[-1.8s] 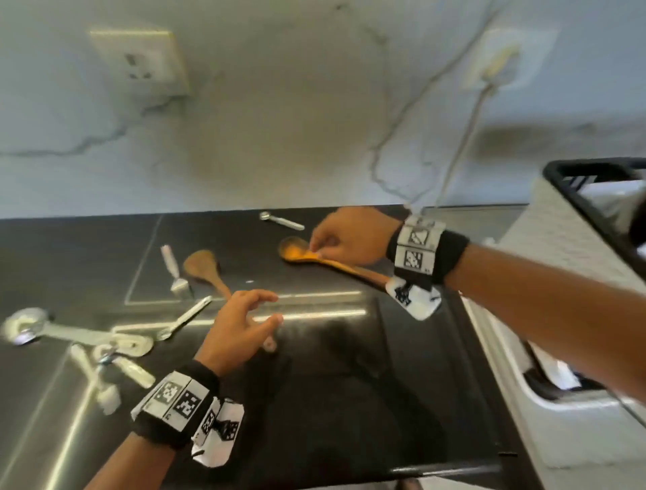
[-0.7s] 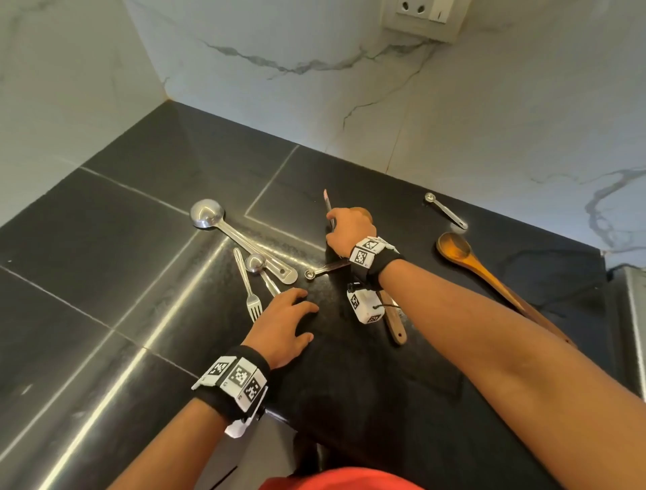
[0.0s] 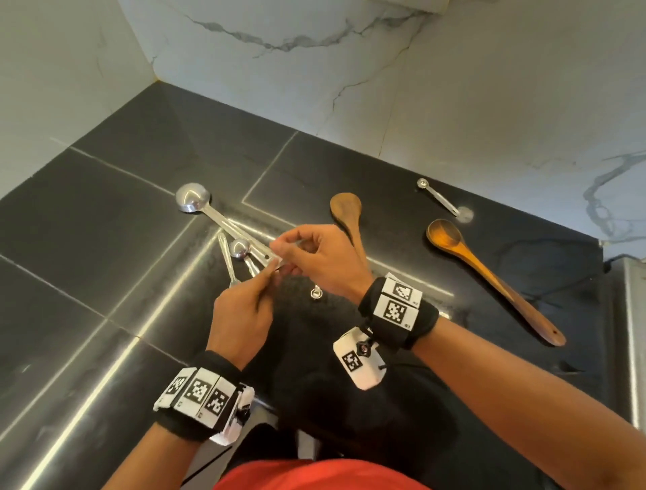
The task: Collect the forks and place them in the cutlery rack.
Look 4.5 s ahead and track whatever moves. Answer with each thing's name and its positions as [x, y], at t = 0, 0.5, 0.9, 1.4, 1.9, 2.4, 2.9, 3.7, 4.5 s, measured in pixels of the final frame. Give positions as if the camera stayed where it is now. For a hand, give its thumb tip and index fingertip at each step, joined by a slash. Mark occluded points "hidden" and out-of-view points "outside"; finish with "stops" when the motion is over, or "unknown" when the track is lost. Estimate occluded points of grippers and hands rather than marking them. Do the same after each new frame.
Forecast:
steel fork: [277, 259] [79, 333] [21, 315] outside [54, 394] [201, 449] outside outside outside
steel fork: [228, 260] [228, 260] [220, 269] [220, 276] [230, 358] [292, 391] [568, 443] outside outside
left hand: [273, 285]/[281, 262] [134, 304]/[157, 294] [123, 300]/[142, 310] [122, 307]/[128, 315] [192, 340]/[197, 349] [287, 396]/[293, 402] outside outside outside
right hand: [275, 247]/[278, 251] [223, 301]/[245, 292] [231, 306]/[243, 301] [236, 303]/[245, 309] [206, 310]/[208, 300] [284, 346]/[290, 327] outside/[552, 486] outside outside

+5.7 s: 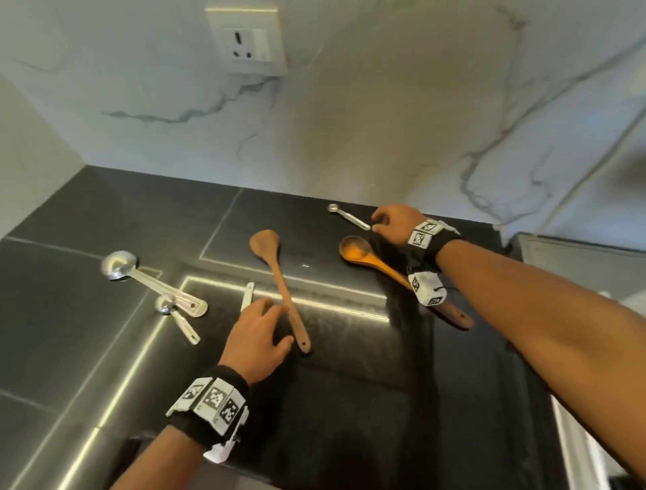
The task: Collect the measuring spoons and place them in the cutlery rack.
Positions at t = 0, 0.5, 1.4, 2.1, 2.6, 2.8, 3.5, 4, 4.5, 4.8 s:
small steel measuring spoon: [349, 216] [342, 209] [179, 369] [129, 378] [80, 365] [80, 363] [76, 360] [79, 363] [103, 365] [130, 352]
tiny steel measuring spoon: [247, 297] [247, 297] [245, 310] [189, 336] [98, 368] [96, 368] [94, 364] [95, 368] [115, 371] [140, 368]
medium steel measuring spoon: [178, 318] [178, 318] [178, 318] [178, 318] [178, 318] [171, 308] [183, 318] [174, 322] [161, 338] [163, 353]
left hand: [292, 340]/[287, 312] [289, 343]/[288, 318] [162, 362]/[171, 358] [117, 367]/[127, 364] [64, 354]/[70, 351] [64, 353]/[70, 349] [65, 349]/[69, 345] [67, 353]/[72, 348] [90, 356]/[97, 352] [124, 352]/[129, 350]
right hand: [372, 228]/[372, 221] [349, 217]/[354, 219] [245, 327]/[232, 327] [158, 347]/[169, 339] [135, 327]/[143, 323] [156, 324]/[172, 312] [171, 319]/[180, 309] [140, 322]/[160, 312] [138, 323]/[130, 313] [147, 329]/[138, 326]

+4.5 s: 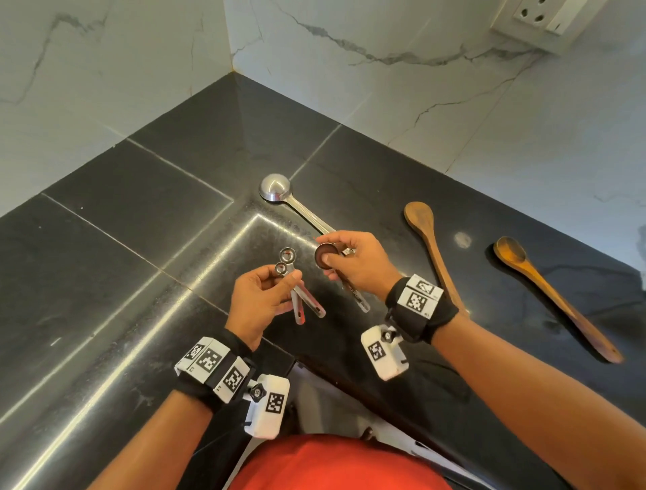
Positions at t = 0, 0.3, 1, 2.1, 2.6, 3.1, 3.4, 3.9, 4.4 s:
small steel measuring spoon: [301, 286] [328, 282] [338, 301] outside outside outside outside outside hidden
tiny steel measuring spoon: [293, 293] [319, 299] [333, 310] outside outside outside outside outside hidden
medium steel measuring spoon: [342, 277] [343, 292] [351, 313] outside outside outside outside outside hidden
left hand: [294, 274]/[295, 271] [326, 281]/[325, 279] [337, 293]/[337, 286] outside outside outside outside outside outside
right hand: [327, 255]/[319, 243] [336, 264]/[327, 259] [341, 308]/[334, 265] outside outside outside outside outside outside

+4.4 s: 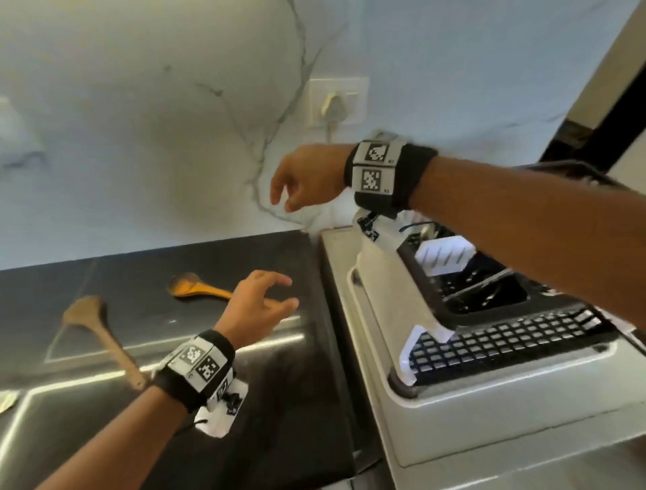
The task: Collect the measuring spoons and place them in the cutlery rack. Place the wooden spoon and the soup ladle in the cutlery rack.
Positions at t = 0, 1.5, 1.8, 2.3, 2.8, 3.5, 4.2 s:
glossy orange-brown wooden spoon: [217, 292] [3, 434] [15, 432] outside outside outside [91, 376]
light brown wooden spoon: [109, 341] [111, 349] [28, 381] outside outside outside [83, 362]
steel soup ladle: outside outside outside outside outside outside [77, 360]
left hand: [299, 301]/[294, 285] outside outside outside outside outside [83, 373]/[107, 357]
right hand: [285, 204]/[275, 200] [105, 376]/[119, 365] [48, 398]/[39, 403] outside outside outside [63, 447]/[84, 381]

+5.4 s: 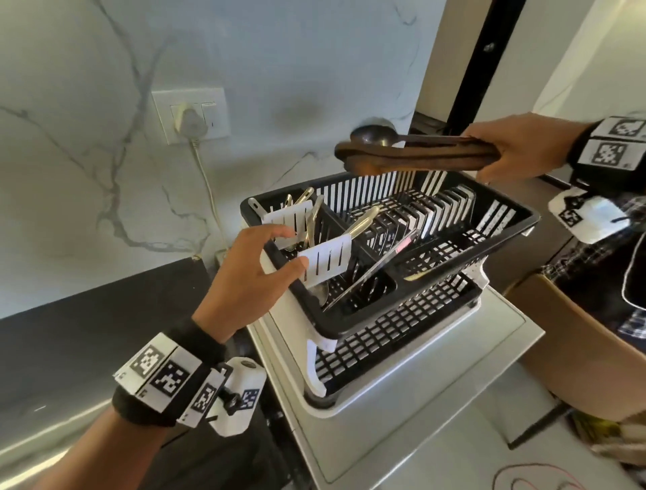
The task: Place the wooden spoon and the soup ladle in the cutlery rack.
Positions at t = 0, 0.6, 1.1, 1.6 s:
glossy orange-brown wooden spoon: [419, 163] [384, 194] [371, 210] [390, 205]
light brown wooden spoon: [417, 152] [377, 190] [365, 204] [389, 201]
steel soup ladle: [414, 138] [370, 180] [361, 197] [378, 198]
left hand: [304, 258]/[295, 231] [287, 248]/[289, 223] [295, 258]/[285, 222] [311, 280]/[301, 247]
right hand: [476, 176]/[463, 154] [421, 182]/[408, 172] [406, 200]/[384, 192] [399, 191]/[380, 188]

